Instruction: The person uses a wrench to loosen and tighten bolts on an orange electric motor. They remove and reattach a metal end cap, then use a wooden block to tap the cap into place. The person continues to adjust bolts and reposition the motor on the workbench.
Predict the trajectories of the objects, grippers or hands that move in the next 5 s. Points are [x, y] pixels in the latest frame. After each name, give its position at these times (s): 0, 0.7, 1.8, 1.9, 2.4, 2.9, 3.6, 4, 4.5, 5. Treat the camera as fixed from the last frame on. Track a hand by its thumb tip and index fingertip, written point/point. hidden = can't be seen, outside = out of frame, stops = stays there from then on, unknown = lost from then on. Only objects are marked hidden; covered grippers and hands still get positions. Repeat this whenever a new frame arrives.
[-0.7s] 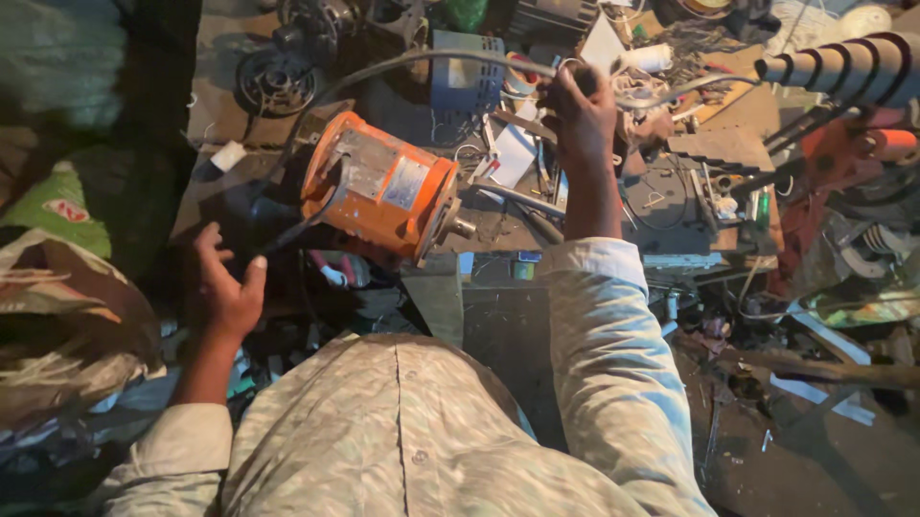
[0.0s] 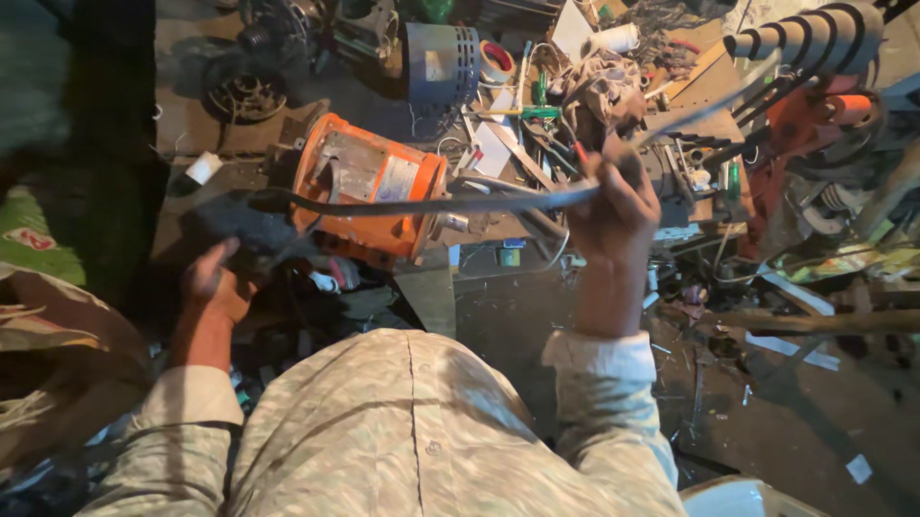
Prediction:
grey power cable: [482, 204] [426, 312] [330, 335] [327, 331] [367, 270] [337, 296] [327, 302] [278, 290] [280, 286] [319, 247]
left hand: [229, 231]/[233, 231] [374, 330]/[393, 308] [342, 266]/[337, 269] [353, 266]/[341, 267] [357, 227]/[373, 239] [341, 228]/[345, 239] [335, 219]/[347, 229] [326, 188]/[333, 205] [332, 303]/[307, 327] [361, 275]/[354, 292]
right hand: [615, 171]/[613, 159] [603, 340]/[595, 343] [404, 356]/[415, 343] [388, 364]/[395, 352] [401, 319]/[400, 325] [438, 338]/[445, 331] [400, 348]/[398, 350] [353, 348]/[363, 340] [359, 357]/[369, 347] [353, 341]/[359, 331]

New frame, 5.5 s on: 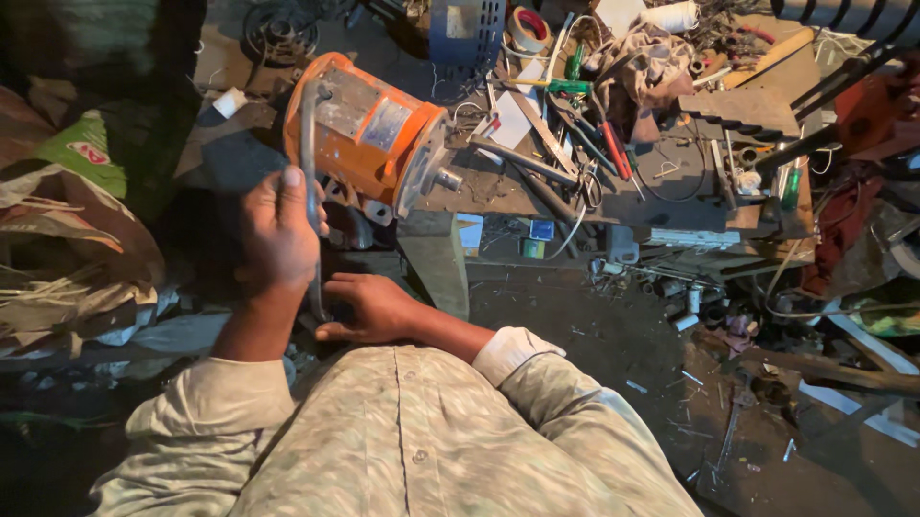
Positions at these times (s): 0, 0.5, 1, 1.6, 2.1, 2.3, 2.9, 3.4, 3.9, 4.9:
grey power cable: [313, 223] [295, 228] [296, 230] [287, 225] [313, 232] [329, 225] [352, 203] stops
left hand: [289, 169]/[314, 194] [278, 153]/[300, 186] [288, 167]/[308, 200] [275, 158]/[297, 191] [315, 250]/[312, 254] [327, 247]/[323, 237] [445, 117]/[432, 95] [464, 146]/[447, 130] [457, 150]/[441, 132] [447, 136]/[427, 125]
right hand: [322, 336]/[332, 302] [450, 294]/[455, 297] [495, 336]/[505, 348] [489, 327]/[499, 333] [493, 327]/[501, 336] [491, 327]/[500, 335] [450, 204]/[456, 177] [457, 216]/[466, 207] [447, 220]/[452, 218] [458, 186]/[449, 202]

